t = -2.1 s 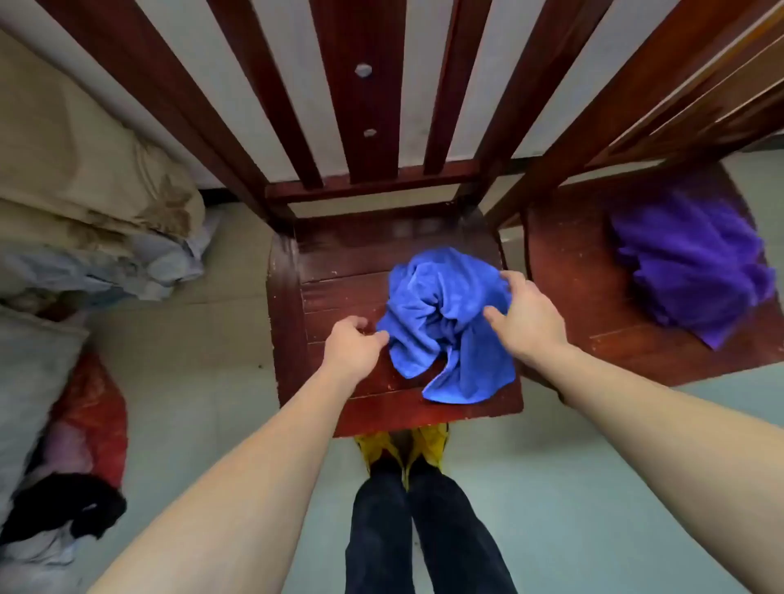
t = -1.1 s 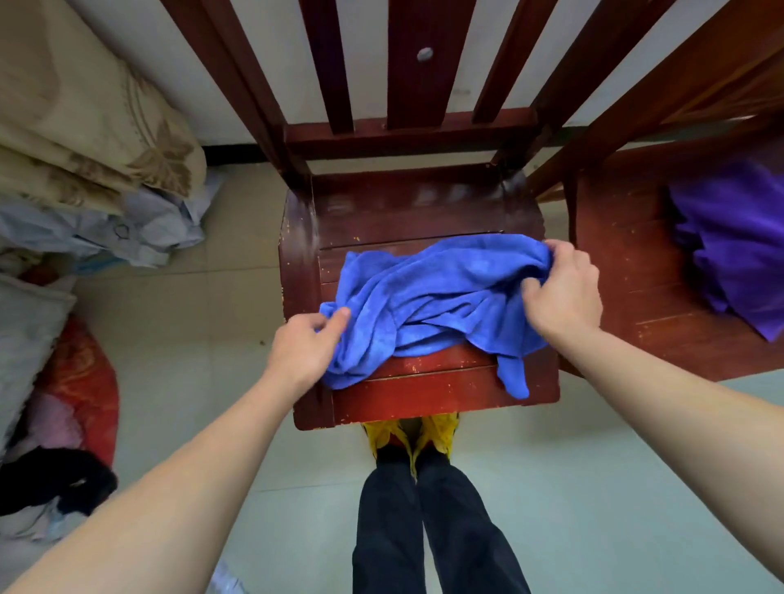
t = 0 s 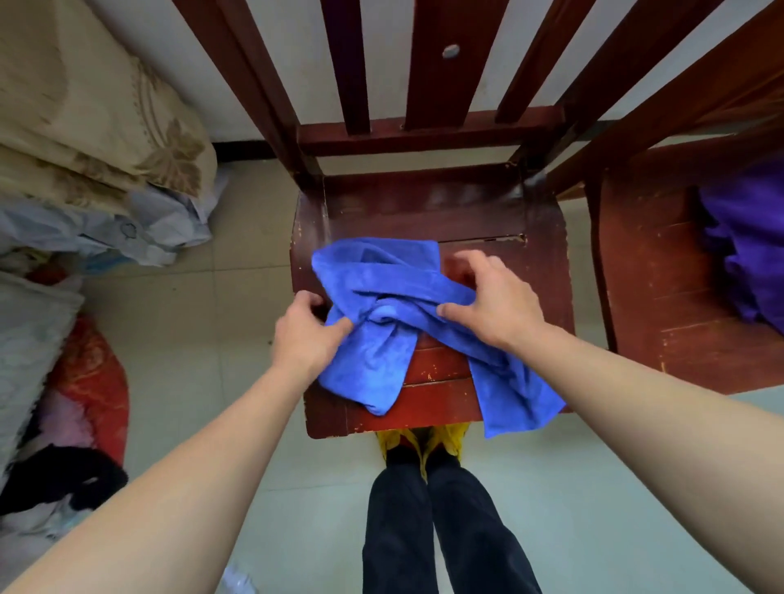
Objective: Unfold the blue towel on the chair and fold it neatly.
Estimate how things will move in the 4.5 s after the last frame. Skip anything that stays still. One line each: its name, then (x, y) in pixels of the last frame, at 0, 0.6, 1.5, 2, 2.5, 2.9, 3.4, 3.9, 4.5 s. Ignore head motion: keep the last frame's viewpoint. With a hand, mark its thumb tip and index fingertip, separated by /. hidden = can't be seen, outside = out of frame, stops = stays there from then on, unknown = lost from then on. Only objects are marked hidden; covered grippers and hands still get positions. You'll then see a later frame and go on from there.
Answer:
blue towel: (410, 316) (437, 321) (449, 318) (439, 263) (438, 265) (434, 294) (431, 305) (431, 290) (427, 287)
left hand: (347, 321)/(328, 312) (334, 302)/(333, 306) (352, 317)/(335, 308) (324, 197)/(307, 199) (370, 309)/(370, 303) (340, 358)/(328, 362) (329, 237)/(313, 246) (308, 192)/(303, 199) (415, 389)/(418, 404)
right hand: (442, 307)/(454, 268) (523, 308)/(516, 289) (473, 275)/(491, 272) (533, 193)/(551, 195) (514, 325)/(527, 331) (535, 353)/(545, 349) (515, 233)/(533, 239) (538, 188)/(554, 189) (529, 414)/(531, 408)

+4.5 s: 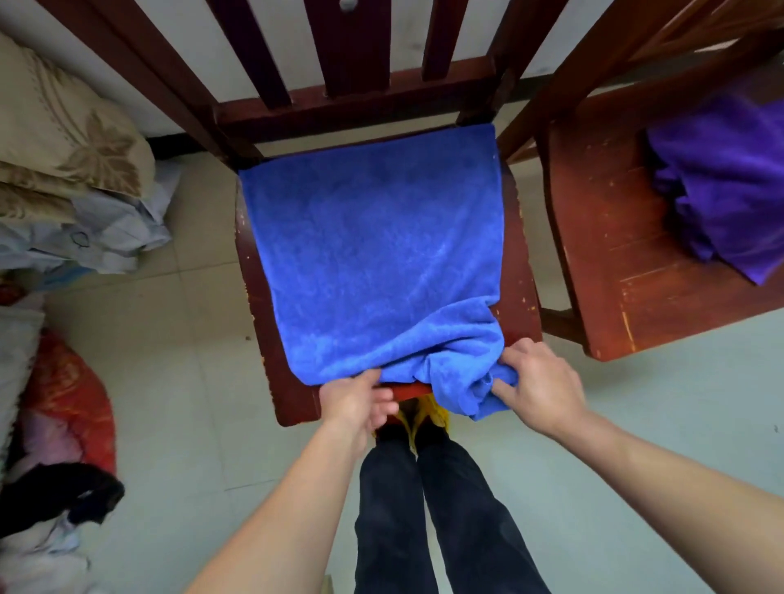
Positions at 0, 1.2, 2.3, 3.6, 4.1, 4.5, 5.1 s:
blue towel: (382, 263) (396, 287) (398, 263) (402, 513) outside outside (425, 523)
left hand: (379, 367)/(384, 381) (336, 306)/(342, 302) (315, 291)/(293, 263) outside outside outside (279, 589)/outside
right hand: (494, 379)/(497, 373) (526, 293)/(513, 309) (481, 155)/(494, 150) (611, 540)/(622, 548) outside outside (636, 508)/(636, 505)

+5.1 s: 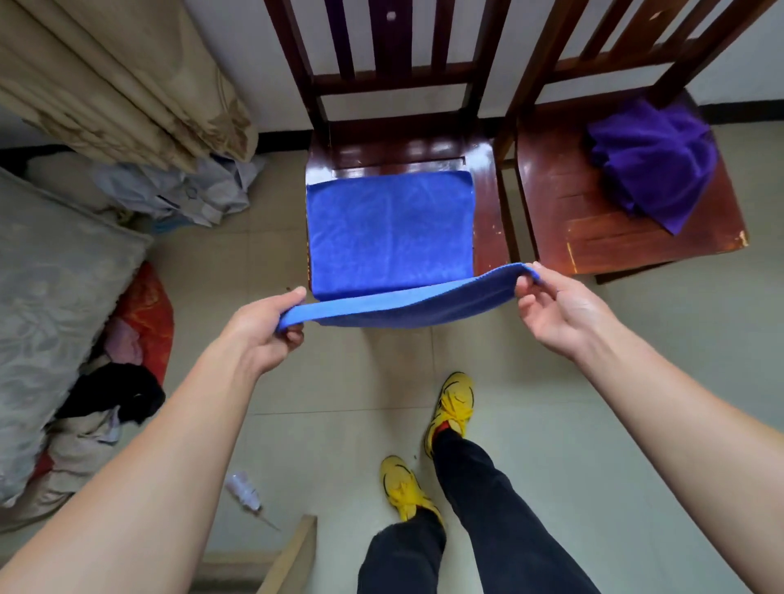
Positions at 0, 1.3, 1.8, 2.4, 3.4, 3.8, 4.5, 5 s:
blue towel: (394, 257) (395, 224) (400, 207) (409, 1) (411, 238) stops
left hand: (305, 297)/(300, 303) (320, 186)/(317, 189) (302, 178)/(292, 190) outside (310, 271)/(318, 274) (336, 223)/(339, 220) (353, 223)/(351, 222) (341, 205)/(331, 204)
right hand: (524, 274)/(523, 271) (458, 172)/(458, 174) (499, 169)/(502, 173) outside (524, 267)/(513, 267) (475, 202)/(477, 198) (504, 185)/(501, 178) (478, 180)/(481, 177)

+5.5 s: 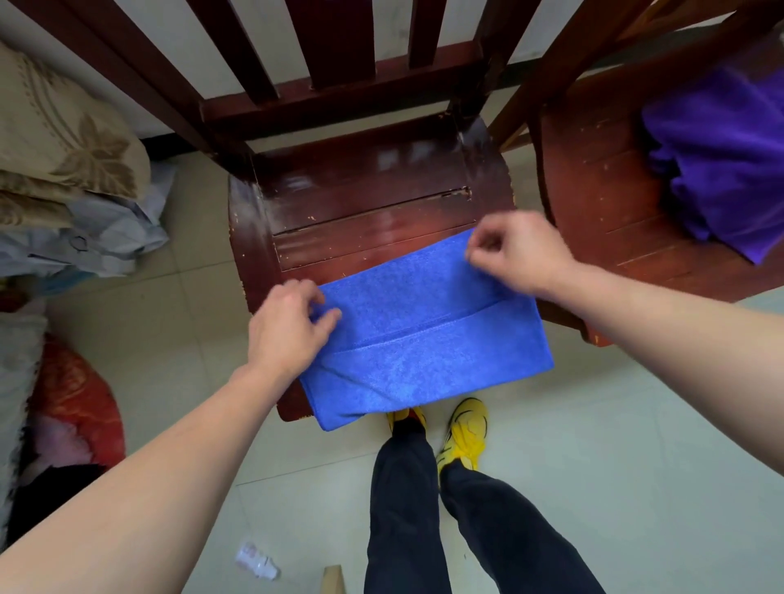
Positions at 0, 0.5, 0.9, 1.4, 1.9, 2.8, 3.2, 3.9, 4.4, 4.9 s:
blue towel: (423, 331) (414, 326) (431, 375) (410, 333) (402, 317) (423, 318) (436, 297) (385, 317) stops
left hand: (335, 310)/(321, 303) (336, 416)/(326, 423) (335, 514)/(331, 526) (269, 345)/(276, 350) (348, 356)/(340, 355) (318, 400)/(320, 414) (370, 374)/(353, 293) (265, 388)/(250, 360) (349, 337)/(343, 284) (379, 313)/(378, 291)
right hand: (472, 252)/(472, 251) (539, 347)/(543, 336) (600, 405)/(598, 404) (521, 253)/(529, 260) (449, 286)/(448, 279) (526, 297)/(550, 282) (535, 260)/(550, 259) (346, 365)/(342, 321) (439, 358)/(435, 350) (425, 343)/(449, 332)

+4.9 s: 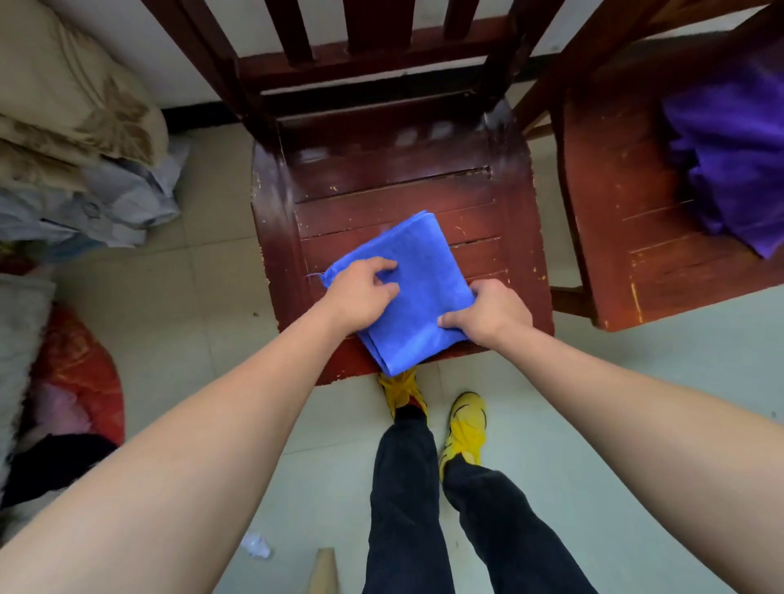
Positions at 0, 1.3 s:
blue towel: (402, 291) (430, 288)
right hand: (440, 317)/(464, 308) (483, 334)/(479, 329)

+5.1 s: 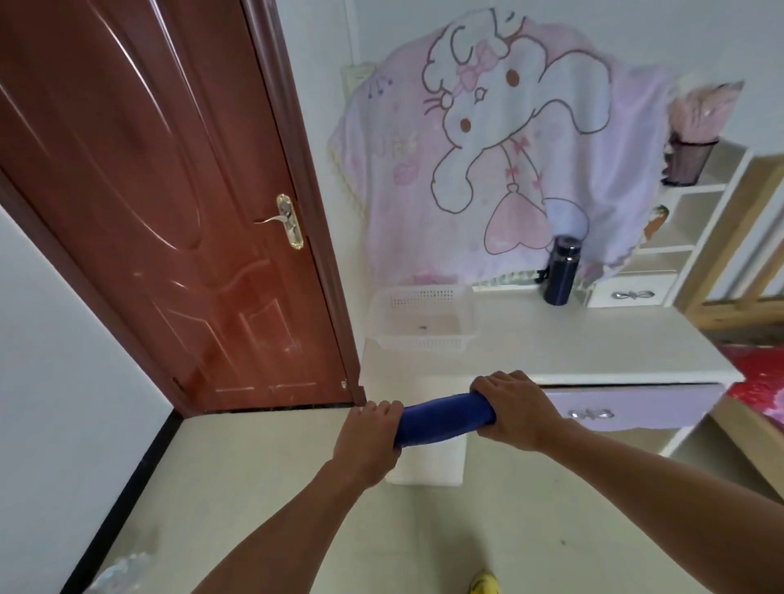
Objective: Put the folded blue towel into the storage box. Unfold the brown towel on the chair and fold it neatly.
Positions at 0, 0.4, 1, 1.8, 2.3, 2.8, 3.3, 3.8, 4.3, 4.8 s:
blue towel: (441, 418) (425, 308) (398, 293) (393, 314) (394, 299) (394, 299) hidden hidden hidden hidden
left hand: (398, 433)/(402, 413) (402, 336)/(399, 322) (396, 316)/(387, 309) (405, 329)/(396, 340) (379, 326)/(377, 327) (283, 556)/(269, 565) unknown
right hand: (482, 428)/(480, 404) (446, 312)/(444, 294) (407, 282)/(404, 282) (405, 309)/(394, 306) (379, 288)/(372, 290) (269, 435)/(250, 449) outside unknown

